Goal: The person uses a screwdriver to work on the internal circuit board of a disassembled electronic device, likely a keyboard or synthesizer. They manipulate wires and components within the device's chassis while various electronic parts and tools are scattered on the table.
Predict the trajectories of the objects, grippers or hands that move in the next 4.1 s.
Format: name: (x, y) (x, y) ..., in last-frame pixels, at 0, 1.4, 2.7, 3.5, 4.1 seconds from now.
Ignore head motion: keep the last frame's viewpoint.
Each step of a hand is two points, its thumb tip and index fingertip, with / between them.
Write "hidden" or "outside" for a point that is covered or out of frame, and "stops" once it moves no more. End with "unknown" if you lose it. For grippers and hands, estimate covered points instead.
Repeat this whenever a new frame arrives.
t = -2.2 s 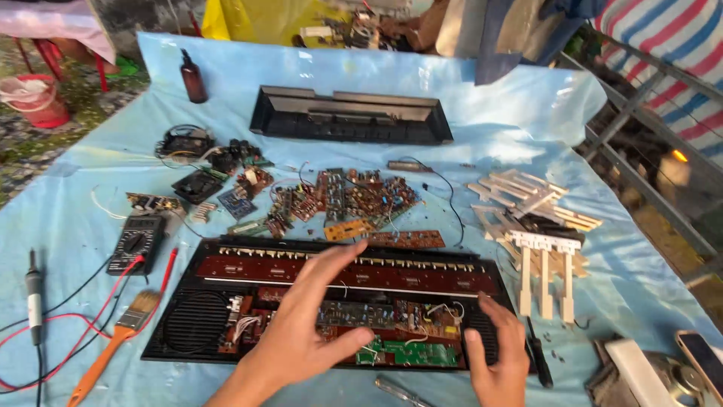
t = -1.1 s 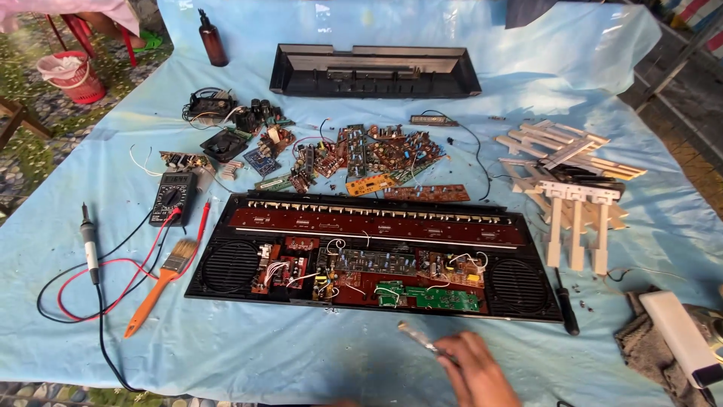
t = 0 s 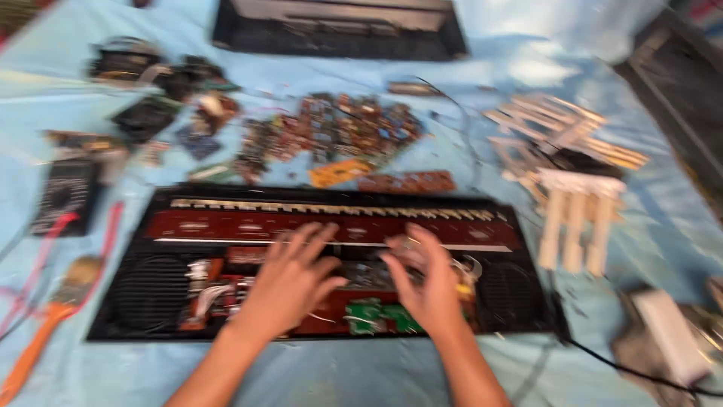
clear-handled tester screwdriver: (407, 248) (373, 265) (354, 254) stops
right hand: (387, 263)/(408, 232) (384, 263)/(395, 234) (395, 257)/(404, 237) (393, 257)/(403, 243) (384, 261)/(383, 256)

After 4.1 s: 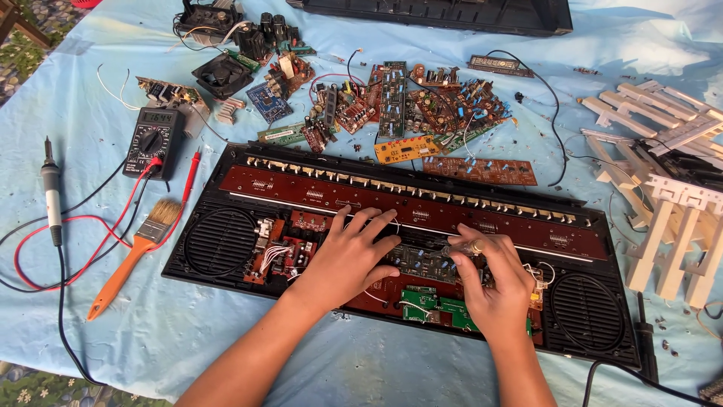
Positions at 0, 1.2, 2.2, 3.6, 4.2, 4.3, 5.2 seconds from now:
clear-handled tester screwdriver: (459, 250) (459, 263) (449, 258) (480, 249) (497, 240) (495, 243) (463, 248)
left hand: (399, 274)/(395, 241) (399, 274)/(390, 242) (398, 274)/(391, 245) (410, 280)/(412, 295) (396, 243)/(404, 222) (404, 268)/(412, 240) (395, 271)/(420, 221)
right hand: (456, 254)/(455, 249) (441, 261)/(467, 249) (434, 262)/(454, 249) (498, 250)/(526, 247) (521, 251)/(548, 229) (514, 247)/(550, 228) (468, 251)/(484, 231)

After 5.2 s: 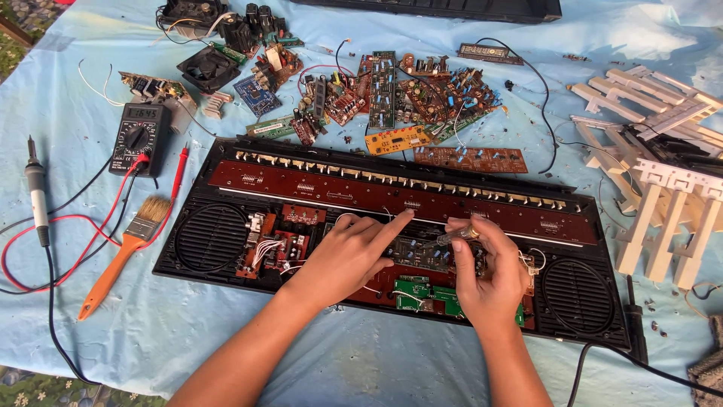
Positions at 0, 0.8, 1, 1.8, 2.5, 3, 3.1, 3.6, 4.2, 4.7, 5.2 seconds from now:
left hand: (387, 262)/(411, 211) (387, 262)/(410, 216) (387, 263)/(409, 218) (389, 263)/(409, 219) (388, 262)/(407, 222) stops
right hand: (458, 239)/(473, 219) (456, 238)/(477, 224) (455, 239)/(476, 227) (445, 227)/(457, 221) (446, 227)/(456, 217) (447, 235)/(456, 227) (447, 232)/(453, 226) (453, 236)/(462, 229) (432, 241)/(442, 234) (430, 245)/(451, 236) (445, 237)/(462, 242)

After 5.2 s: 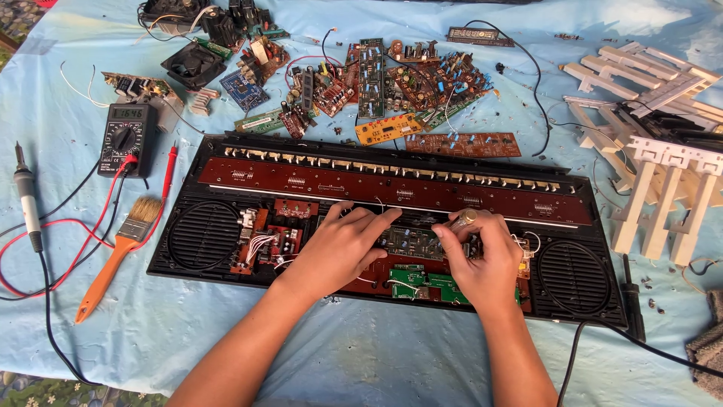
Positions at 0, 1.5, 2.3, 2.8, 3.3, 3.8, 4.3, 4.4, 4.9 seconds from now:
clear-handled tester screwdriver: (458, 223) (500, 228) (502, 232) (502, 231) (511, 228) (512, 232) (509, 231) (511, 232) (490, 243)
left hand: (381, 254)/(396, 214) (421, 320)/(422, 241) (403, 300)/(432, 244) (403, 298)/(433, 242) (407, 304)/(438, 244) (402, 298)/(429, 240) (399, 296)/(425, 244) (406, 300)/(429, 244) (424, 290)/(423, 247)
right hand: (438, 224)/(455, 228) (507, 223)/(538, 208) (508, 229)/(547, 213) (508, 227)/(548, 209) (507, 234)/(542, 210) (503, 236)/(532, 210) (500, 237)/(530, 211) (502, 239)/(533, 213) (477, 250)/(506, 229)

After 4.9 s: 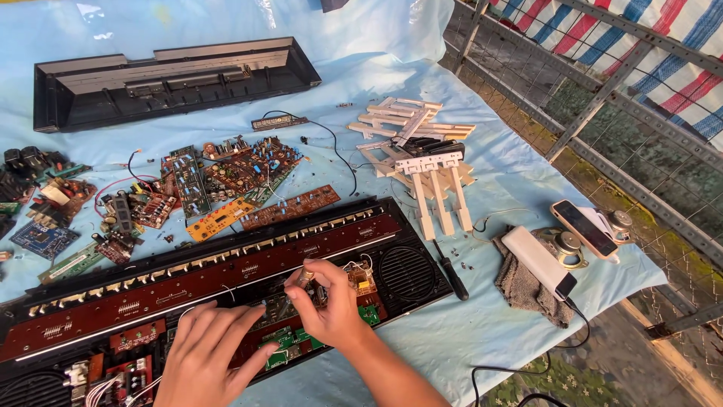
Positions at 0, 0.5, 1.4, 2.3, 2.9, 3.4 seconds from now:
clear-handled tester screwdriver: (299, 282) (293, 289) (401, 244) (416, 243) stops
left hand: (275, 346)/(260, 310) (261, 331)/(258, 313) (284, 352)/(265, 305) (279, 345)/(263, 305) stops
right hand: (293, 292)/(306, 266) (288, 294)/(307, 270) (399, 241)/(404, 228) (412, 238)/(420, 228) stops

